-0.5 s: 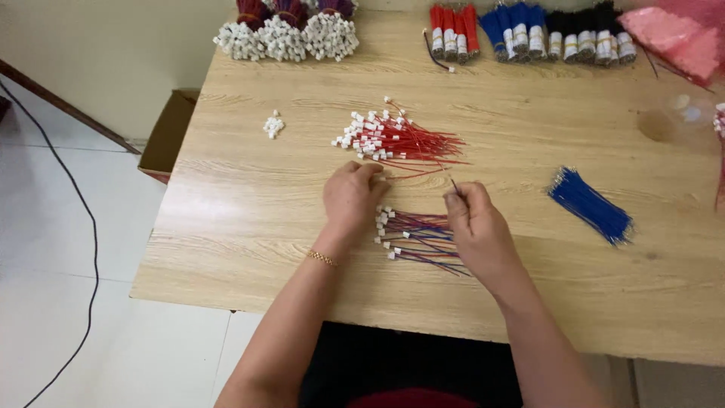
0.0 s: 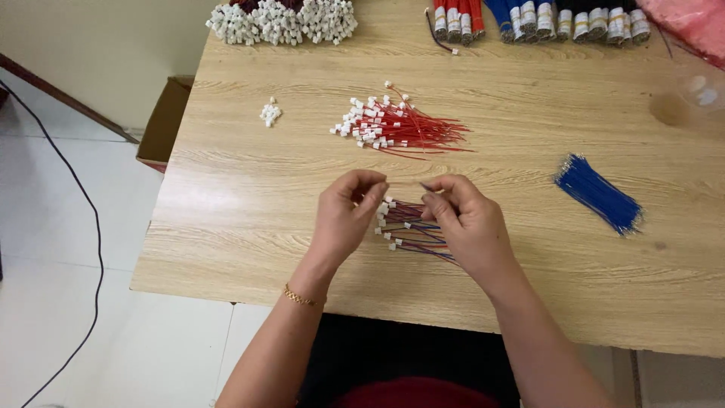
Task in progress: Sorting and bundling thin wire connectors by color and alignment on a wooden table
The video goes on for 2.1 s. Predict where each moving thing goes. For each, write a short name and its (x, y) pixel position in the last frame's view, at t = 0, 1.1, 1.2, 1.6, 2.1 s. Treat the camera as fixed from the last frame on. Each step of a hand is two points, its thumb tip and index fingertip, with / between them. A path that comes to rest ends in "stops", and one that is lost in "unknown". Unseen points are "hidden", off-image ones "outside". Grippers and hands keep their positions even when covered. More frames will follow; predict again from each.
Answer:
red wire with white connector: (399, 202) (411, 207) stops
single blue wire: (432, 190) (439, 206) (439, 205) (440, 203) (446, 205)
left hand: (385, 186)/(384, 179) (400, 195)/(406, 191) (401, 195)/(407, 190) stops
right hand: (429, 196)/(427, 187) (424, 203)/(426, 208) (424, 202)/(427, 209) (426, 197)/(427, 204) (428, 196)/(433, 202)

